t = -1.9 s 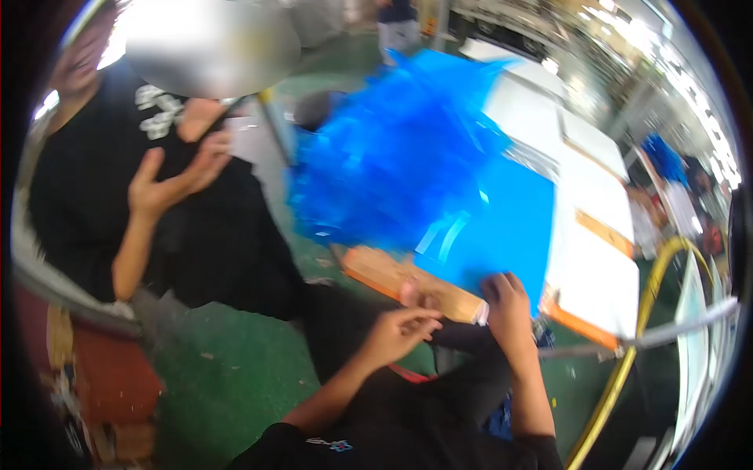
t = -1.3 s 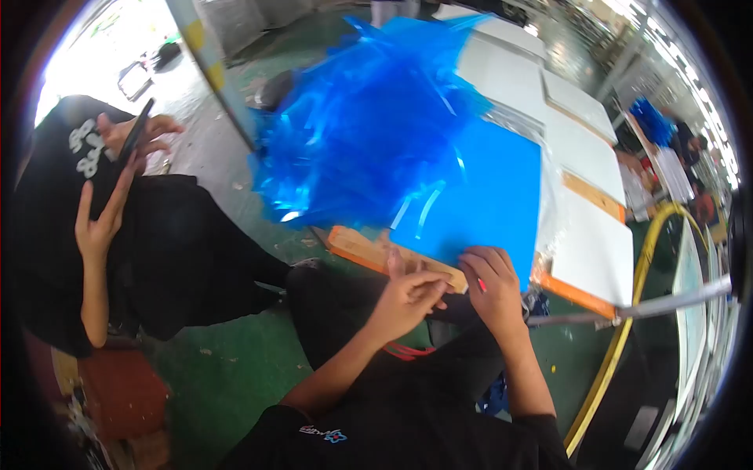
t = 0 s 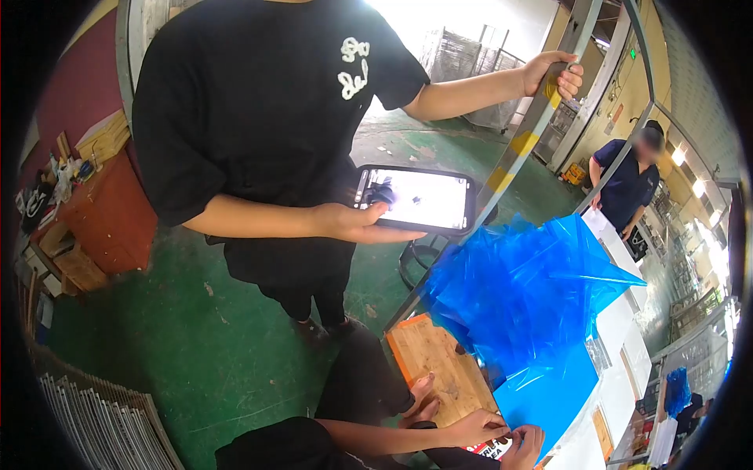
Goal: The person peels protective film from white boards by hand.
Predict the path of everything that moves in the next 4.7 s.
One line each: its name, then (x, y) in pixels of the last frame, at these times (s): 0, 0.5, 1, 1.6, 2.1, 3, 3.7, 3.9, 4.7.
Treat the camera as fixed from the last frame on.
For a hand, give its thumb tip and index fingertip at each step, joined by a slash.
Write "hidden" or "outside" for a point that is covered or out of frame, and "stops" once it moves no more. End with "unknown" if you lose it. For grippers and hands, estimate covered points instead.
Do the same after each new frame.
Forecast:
white board: (544, 394) (545, 395) (545, 398) (525, 452) (515, 442) (436, 400) (437, 400) (437, 401) (432, 396)
blue protective film: (544, 394) (547, 393) (555, 395) outside outside (689, 238) (573, 279) stops
left hand: (508, 429)/(509, 433) (511, 429)/(514, 431) (505, 436)/(509, 433) (465, 434)/(480, 429) (462, 388)/(479, 390) (348, 351)/(374, 353) (356, 354)/(379, 355) (354, 352)/(378, 355) (350, 350)/(373, 353)
right hand: (516, 436)/(517, 432) (519, 437)/(521, 432) (542, 432)/(543, 429) (627, 467)/(620, 462) unknown

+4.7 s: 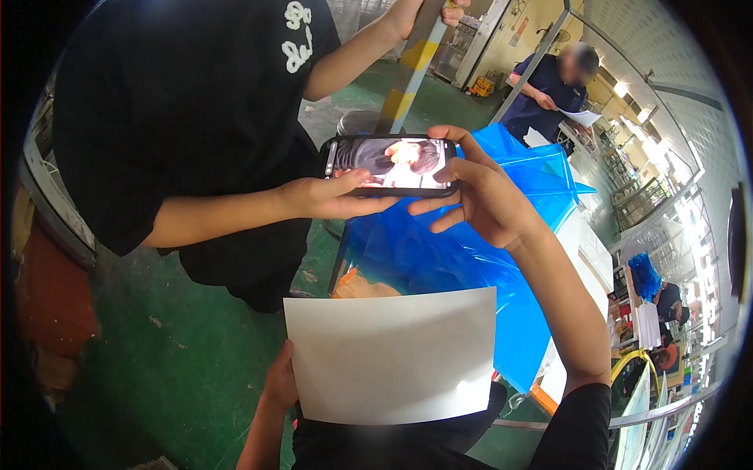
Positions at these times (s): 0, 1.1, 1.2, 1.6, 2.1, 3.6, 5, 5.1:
white board: (392, 358) (403, 360) (411, 359) (500, 343) (544, 353) (597, 363) (587, 381) (586, 380)
left hand: (287, 341)/(312, 334) (292, 338)/(317, 330) (298, 335)/(322, 326) (376, 320)/(402, 311) (472, 344)/(490, 333) (468, 414)/(475, 406) (541, 390)/(543, 378) (544, 389)/(544, 377)
right hand: (441, 169)/(431, 136) (581, 265)/(567, 287) (588, 309)/(574, 329) (583, 389)/(582, 378) (562, 411)/(567, 396) (588, 405)/(590, 404) (571, 411)/(570, 416) (570, 411)/(569, 417)

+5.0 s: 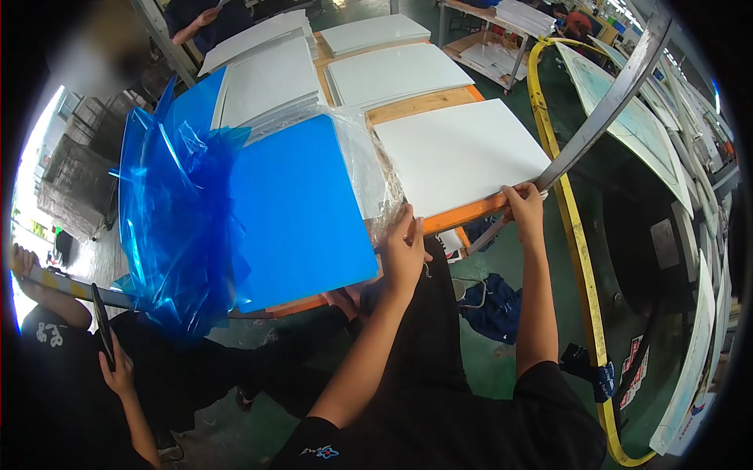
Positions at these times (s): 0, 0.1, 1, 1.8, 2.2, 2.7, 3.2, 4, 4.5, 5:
white board: (461, 155) (459, 155) (444, 159) (382, 203) stops
white board: (300, 211) (300, 211) (300, 211) (300, 211) (286, 221) (286, 224) (270, 222) (269, 320) (269, 345) (255, 350)
blue protective film: (300, 211) (300, 211) (300, 211) (300, 211) (285, 221) (289, 222) (268, 223) (378, 187) (476, 127) (484, 23)
left hand: (422, 222)/(413, 208) (422, 220)/(411, 206) (416, 234)/(403, 211) (294, 318)/(307, 303) (308, 310)/(318, 295) (300, 314)/(313, 291) (269, 293)/(280, 272) (261, 402)/(264, 377) (220, 411)/(223, 373) (209, 406)/(213, 389)
right hand: (505, 186)/(513, 189) (505, 187)/(513, 191) (492, 210)/(492, 197) (296, 299)/(290, 296) (299, 293)/(296, 291) (307, 281)/(302, 281) (280, 284)/(272, 284) (402, 117)/(388, 123) (506, 86)/(492, 93) outside

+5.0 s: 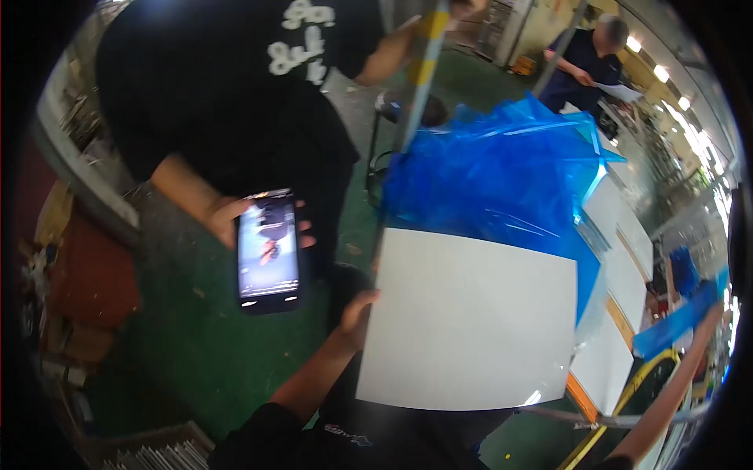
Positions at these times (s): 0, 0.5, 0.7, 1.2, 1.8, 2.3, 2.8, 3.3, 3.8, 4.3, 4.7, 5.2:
white board: (468, 323) (444, 329) (444, 330) (455, 331) (456, 330) (457, 332) (453, 336) (457, 339) (506, 324) (586, 337) (604, 349) (600, 367)
blue protective film: (676, 323) (637, 90) (563, 94) (547, 163) (547, 163) (549, 165) (504, 189) (507, 183) (507, 183) hidden hidden hidden
left hand: (368, 293)/(397, 293) (340, 293)/(372, 286) (339, 300)/(371, 289) (360, 299)/(377, 312) (359, 299)/(369, 310) (360, 299)/(380, 306) (361, 299)/(366, 315) (356, 303)/(369, 318) (404, 309)/(442, 298) (582, 315)/(590, 314) (623, 333)/(618, 331) (575, 381)/(583, 358)
right hand: (717, 280)/(715, 276) (587, 91)/(578, 77) (523, 157)/(514, 140) (515, 156)/(498, 162) (505, 201)/(493, 174) (555, 160)/(559, 149) (505, 181)/(509, 168) (564, 139)/(543, 156) (641, 309)/(635, 295) (591, 414)/(590, 401) (617, 400)/(616, 394) (609, 403)/(606, 400)

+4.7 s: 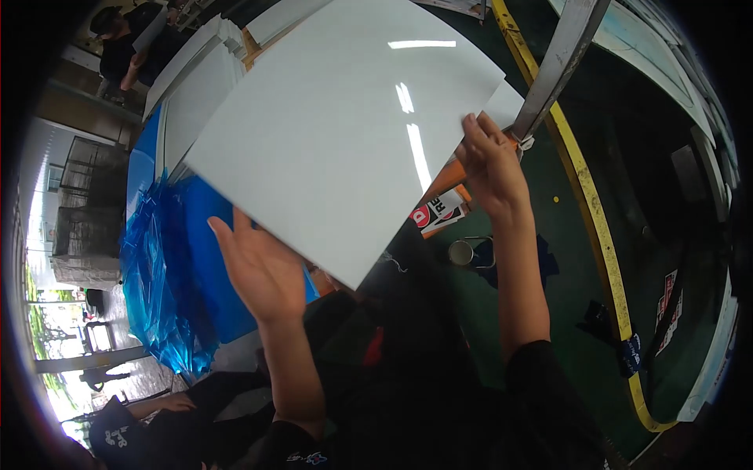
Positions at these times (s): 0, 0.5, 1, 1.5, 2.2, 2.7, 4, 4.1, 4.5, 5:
white board: (351, 135) (417, 114) (416, 116) (413, 118) (377, 126) stops
white board: (224, 270) (224, 270) (224, 270) (224, 270) (224, 270) (224, 270) (188, 302) (193, 304) (222, 361) (243, 367)
blue protective film: (224, 270) (224, 270) (224, 270) (224, 270) (224, 270) (224, 270) (173, 317) (178, 315) (237, 296) (374, 196)
left hand: (211, 222)/(253, 175) (377, 219)/(345, 192) (370, 216)/(352, 197) (369, 213)/(354, 195) (395, 248)/(372, 217) (282, 328)/(290, 323) (228, 353)/(233, 332) (237, 358)/(240, 338) (229, 398)/(225, 380) (212, 409)/(216, 391)
right hand: (468, 117)/(459, 110) (487, 115)/(485, 111) (479, 129)/(484, 138) (481, 137)/(491, 150) (477, 173)/(474, 172) (257, 335)/(246, 328) (237, 362)/(215, 355) (242, 364)/(228, 356) (213, 249)/(223, 256) (381, 66)/(367, 89)

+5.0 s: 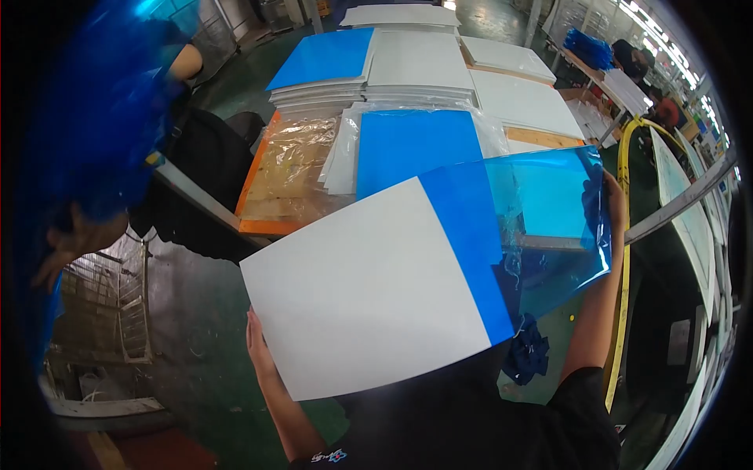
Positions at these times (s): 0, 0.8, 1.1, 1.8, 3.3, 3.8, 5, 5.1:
white board: (376, 288) (263, 325) (257, 333) (259, 328) (254, 329) (261, 329) stops
blue protective film: (524, 229) outside (274, 97) (276, 165) (275, 98) (255, 71) (285, 168) (286, 167)
left hand: (245, 314)/(259, 298) (205, 396)/(212, 374) (203, 397)/(210, 376) (204, 394)/(211, 372) stops
right hand: (602, 169)/(590, 173) outside (241, 157)/(241, 154) (236, 166)/(231, 162) (222, 12)/(227, 8) (187, 52)/(177, 50) (261, 227)/(262, 210) (263, 208)/(267, 193)

